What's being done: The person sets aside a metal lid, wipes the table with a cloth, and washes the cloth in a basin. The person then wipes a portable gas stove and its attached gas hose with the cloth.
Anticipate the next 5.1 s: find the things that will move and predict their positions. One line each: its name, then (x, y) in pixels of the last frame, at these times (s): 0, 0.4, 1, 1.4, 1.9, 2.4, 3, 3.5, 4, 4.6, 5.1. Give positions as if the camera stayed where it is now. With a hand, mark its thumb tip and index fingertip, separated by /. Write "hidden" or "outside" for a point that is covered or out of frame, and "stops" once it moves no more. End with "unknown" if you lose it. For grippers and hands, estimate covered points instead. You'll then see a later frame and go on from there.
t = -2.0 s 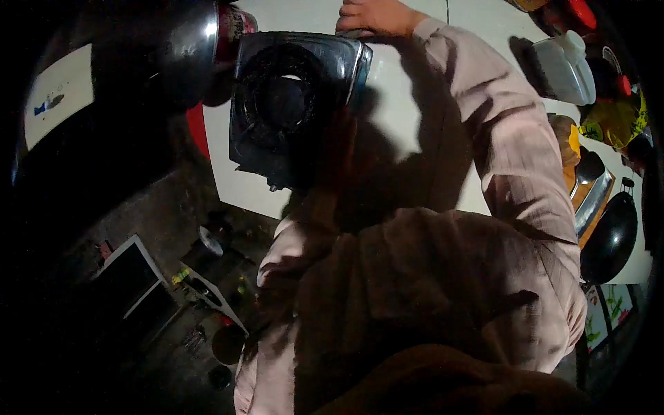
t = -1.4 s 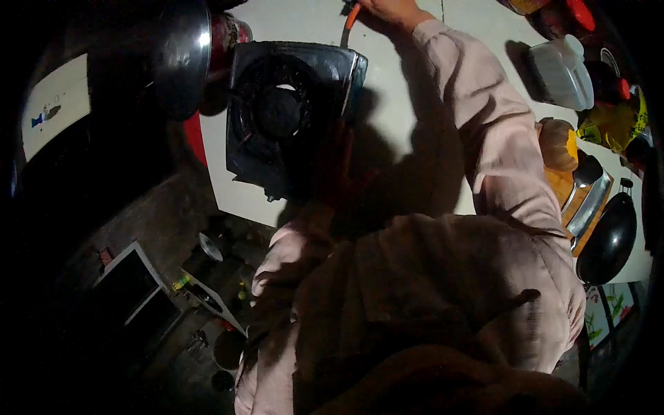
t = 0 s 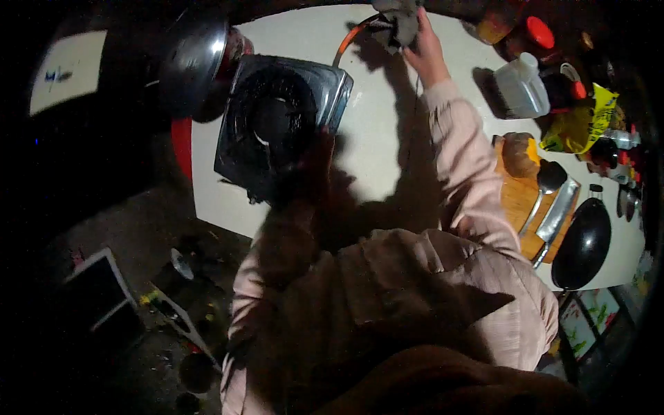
grey cleaning cloth: (396, 21) (285, 202) (219, 340) (201, 320) hidden hidden (139, 296) (146, 305) stops
left hand: (351, 176)/(331, 136) (322, 204)/(299, 179) (208, 338)/(210, 328) (189, 322)/(190, 313) (149, 297)/(149, 291) (138, 290)/(137, 286) (140, 300)/(139, 299) (148, 309)/(149, 310) stops
right hand: (418, 11)/(398, 3) (305, 193)/(260, 193) (219, 342)/(214, 340) (188, 318)/(190, 317) (152, 306)/(154, 306) (136, 279)/(137, 279) (122, 283)/(122, 284) (145, 311)/(147, 312) (161, 309)/(165, 311) (159, 314)/(163, 312) (155, 312)/(160, 312)

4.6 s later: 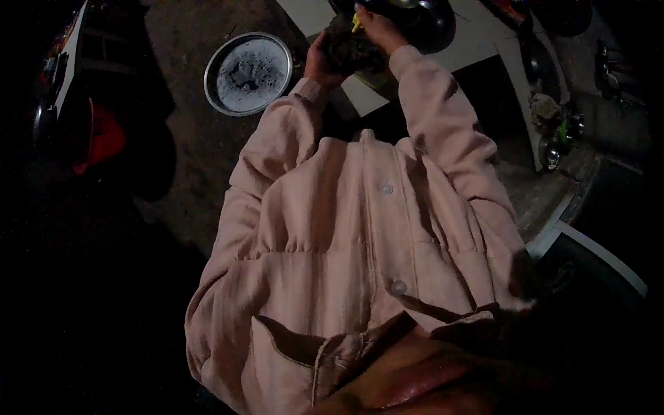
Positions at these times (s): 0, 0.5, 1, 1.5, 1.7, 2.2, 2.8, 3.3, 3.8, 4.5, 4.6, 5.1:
grey cleaning cloth: (351, 48) (348, 47) (298, 60) (141, 96) (106, 125) (89, 112) (97, 50) (127, 85) (161, 90) (162, 67) (157, 58) (123, 29)
left hand: (328, 29)/(352, 26) (324, 30)/(347, 25) (264, 46)/(293, 35) (138, 102)/(149, 87) (105, 130)/(111, 114) (86, 118)/(92, 105) (90, 57)/(94, 53) (127, 79)/(134, 82) (159, 82)/(172, 86) (154, 76)/(161, 76) (154, 69)/(161, 69) (120, 32)/(129, 30)
right hand: (366, 8)/(356, 11) (355, 10)/(360, 12) (352, 58)/(339, 58) (142, 101)/(145, 82) (113, 130)/(115, 117) (87, 115)/(94, 111) (91, 60)/(101, 53) (161, 98)/(162, 97) (186, 101)/(184, 97) (163, 69)/(173, 64) (151, 66)/(162, 58) (119, 30)/(130, 21)

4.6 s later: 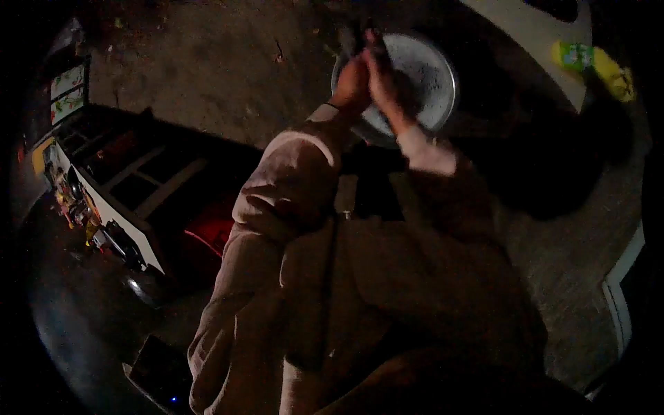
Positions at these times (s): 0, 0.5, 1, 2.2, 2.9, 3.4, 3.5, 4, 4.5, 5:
grey cleaning cloth: (357, 39) (249, 1) (80, 158) (65, 173) (63, 184) (59, 178) (62, 175) (60, 171) (60, 168) (60, 165)
left hand: (366, 61)/(382, 54) (249, 6)/outside (83, 163)/(84, 146) (63, 174)/(63, 166) (62, 177)/(62, 173) (61, 175)/(61, 171) (61, 175)/(60, 170) (58, 169)/(58, 165) stops
right hand: (366, 56)/(363, 38) (244, 1)/outside (78, 163)/(80, 150) (63, 173)/(64, 175) (62, 178)/(62, 180) (57, 174)/(58, 176) (60, 170)/(62, 171) (59, 168)/(59, 170) (57, 171)/(60, 172) (58, 165)/(61, 167)

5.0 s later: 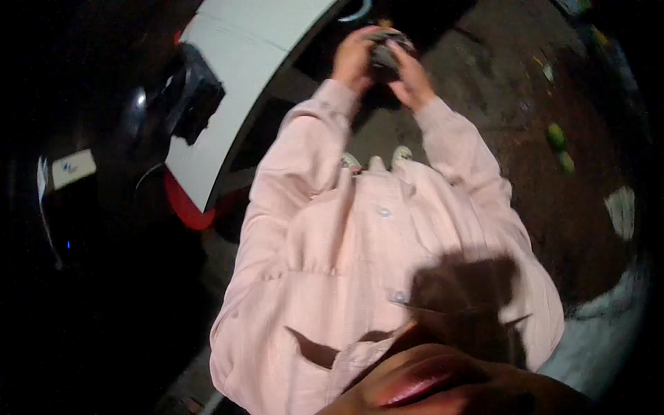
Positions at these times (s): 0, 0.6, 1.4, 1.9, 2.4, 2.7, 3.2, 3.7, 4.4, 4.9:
grey cleaning cloth: (384, 54) (347, 39) (183, 29) (181, 22) (174, 42) (181, 48) (169, 45) (179, 42) (171, 47) (177, 40)
left hand: (377, 41)/(385, 28) (325, 36)/(331, 29) (171, 44)/(175, 41) (164, 50)/(166, 53) (183, 48)/(170, 58) (183, 52)/(175, 59) stops
right hand: (395, 43)/(383, 39) (375, 26)/(354, 31) (184, 19)/(175, 27) (175, 22)/(178, 24) (176, 40)/(170, 43) (178, 48)/(178, 49) (176, 39)/(172, 41) (169, 39)/(172, 38) (176, 41)/(174, 43) (174, 41)/(175, 40)

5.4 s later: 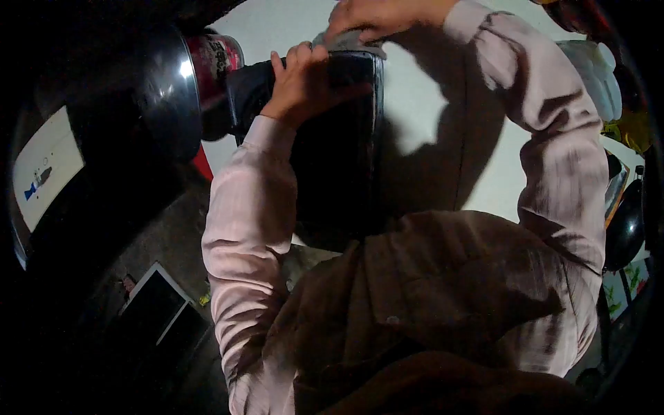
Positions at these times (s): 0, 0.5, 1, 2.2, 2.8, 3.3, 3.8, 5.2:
grey cleaning cloth: (348, 40) (343, 18) (337, 4) (365, 13) outside outside outside outside
orange gas hose: (351, 23) (351, 30) (356, 21) (351, 32) (357, 5) (355, 4) (354, 2) (349, 16)
right hand: (356, 39)/(334, 36) (347, 10)/(342, 9) (356, 1)/outside (374, 17)/(359, 18) outside outside outside outside

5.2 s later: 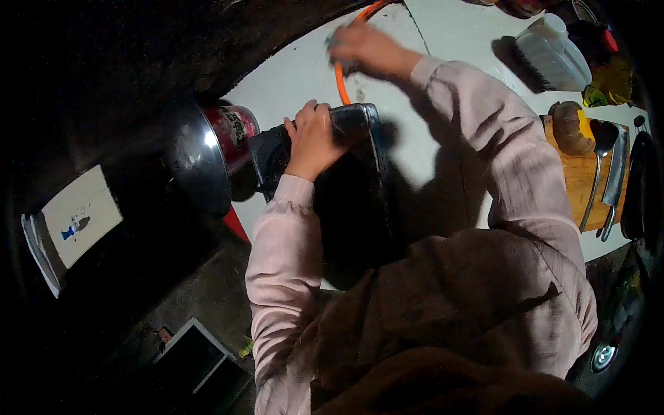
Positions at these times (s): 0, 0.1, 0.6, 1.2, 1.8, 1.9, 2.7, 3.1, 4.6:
grey cleaning cloth: (340, 50) (337, 83) (336, 61) (349, 47) (366, 17) (372, 13) (351, 45) (336, 56) (346, 47)
orange gas hose: (339, 73) (345, 39) (355, 28) (342, 65) (344, 50) (343, 50) (345, 63) (356, 28) (344, 74)
right hand: (350, 57)/(340, 55) (345, 80)/(336, 80) (348, 60)/(342, 57) (353, 42)/(349, 38) (369, 19)/(370, 16) (370, 15)/(377, 13) (361, 51)/(348, 41) (344, 53)/(338, 34) (359, 28)/(349, 27)

